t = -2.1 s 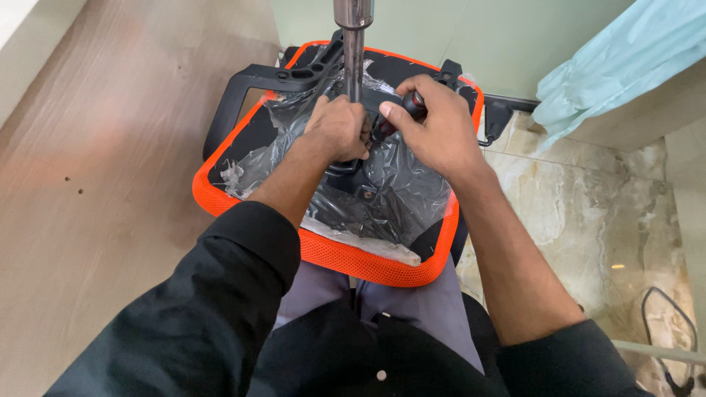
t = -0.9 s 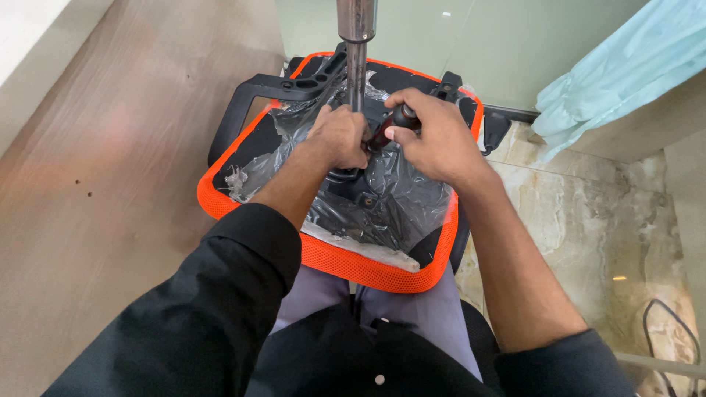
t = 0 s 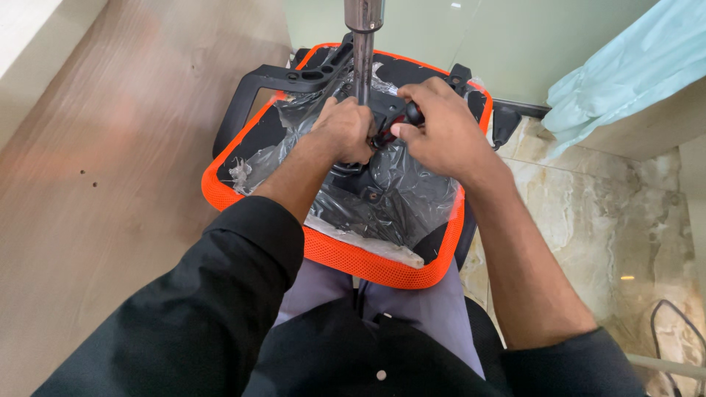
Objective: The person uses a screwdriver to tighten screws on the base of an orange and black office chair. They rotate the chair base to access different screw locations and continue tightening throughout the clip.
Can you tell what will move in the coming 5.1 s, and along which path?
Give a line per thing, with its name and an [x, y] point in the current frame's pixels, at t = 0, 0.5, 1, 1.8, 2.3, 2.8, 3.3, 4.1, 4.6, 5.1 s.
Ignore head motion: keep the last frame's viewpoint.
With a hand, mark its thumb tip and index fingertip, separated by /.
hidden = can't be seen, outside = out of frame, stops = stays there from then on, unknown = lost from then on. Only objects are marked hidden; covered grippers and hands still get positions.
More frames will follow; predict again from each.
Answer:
right hand: [397, 128]/[402, 93] [405, 131]/[413, 103] [409, 132]/[409, 98] [412, 131]/[414, 103] [398, 130]/[408, 111] [412, 138]/[403, 106] [398, 135]/[414, 118] [407, 144]/[397, 121] [392, 144]/[405, 118] [408, 135]/[396, 103]

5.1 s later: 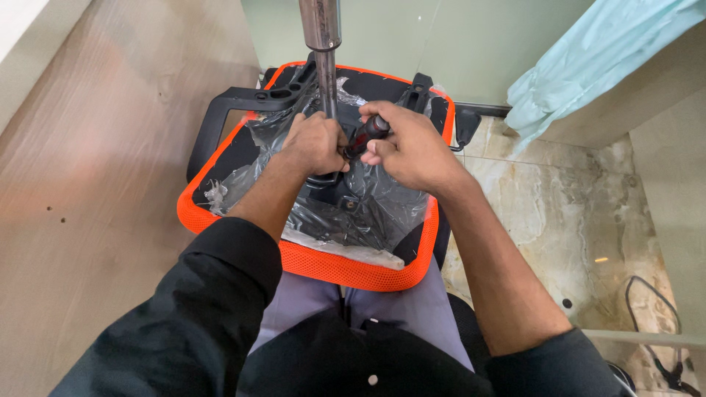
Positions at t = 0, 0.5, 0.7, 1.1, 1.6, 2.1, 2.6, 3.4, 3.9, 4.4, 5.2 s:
right hand: [373, 142]/[359, 113] [373, 147]/[366, 113] [377, 146]/[363, 117] [372, 149]/[368, 121] [374, 149]/[366, 125] [364, 143]/[380, 117] [700, 137]/[661, 140] [647, 149]/[642, 148] [366, 142]/[376, 90] [365, 145]/[369, 117] [365, 140]/[372, 110]

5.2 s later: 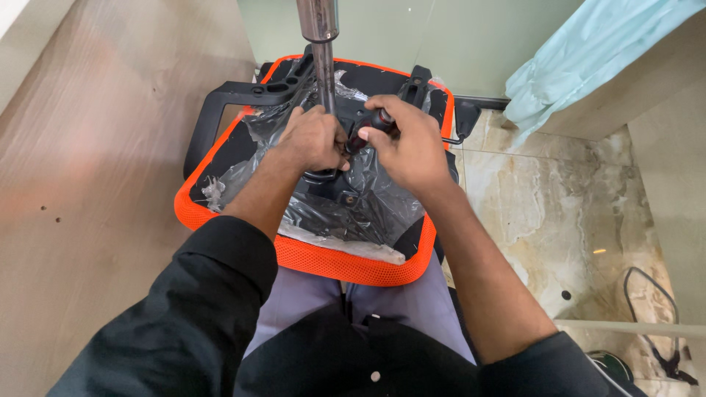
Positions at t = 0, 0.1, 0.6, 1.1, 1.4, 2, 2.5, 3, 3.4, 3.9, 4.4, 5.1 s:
red and black screwdriver: [365, 129] [364, 129] [364, 131] [360, 133] [363, 143] [365, 146] [368, 141] [361, 157] [369, 144] stops
left hand: [344, 172]/[339, 151] [345, 174]/[338, 154] [342, 175]/[336, 155] [345, 176]/[338, 153] [343, 177]/[336, 160] [335, 175]/[334, 161] [347, 172]/[339, 159] [332, 179]/[337, 161] [348, 174]/[340, 161] stops
right hand: [363, 136]/[370, 104] [361, 139]/[372, 110] [363, 142]/[372, 108] [363, 136]/[362, 102] [363, 133]/[378, 120] [369, 151]/[371, 130] [363, 139]/[383, 122] [359, 154]/[372, 140] [376, 151]/[373, 126] [366, 144]/[363, 120] [371, 142]/[372, 114] [368, 145]/[377, 132]

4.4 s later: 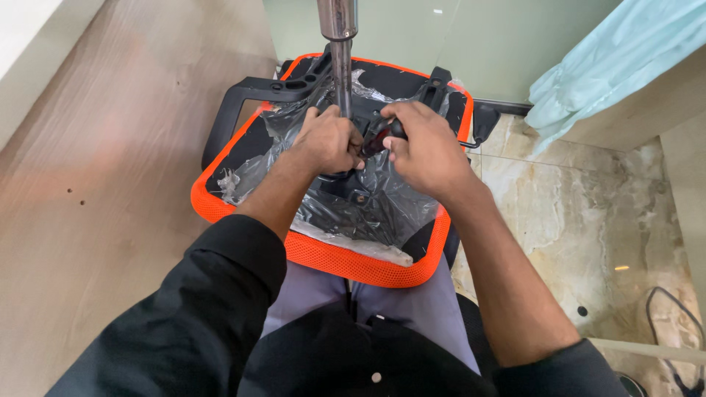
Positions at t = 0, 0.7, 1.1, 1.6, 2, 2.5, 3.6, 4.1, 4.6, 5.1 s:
right hand: [383, 142]/[385, 114] [379, 144]/[389, 132] [379, 144]/[378, 124] [384, 139]/[382, 123] [389, 135]/[383, 118] [391, 144]/[387, 121] [377, 142]/[382, 121] [379, 135]/[387, 120] [384, 148]/[395, 125] [382, 137]/[389, 114]

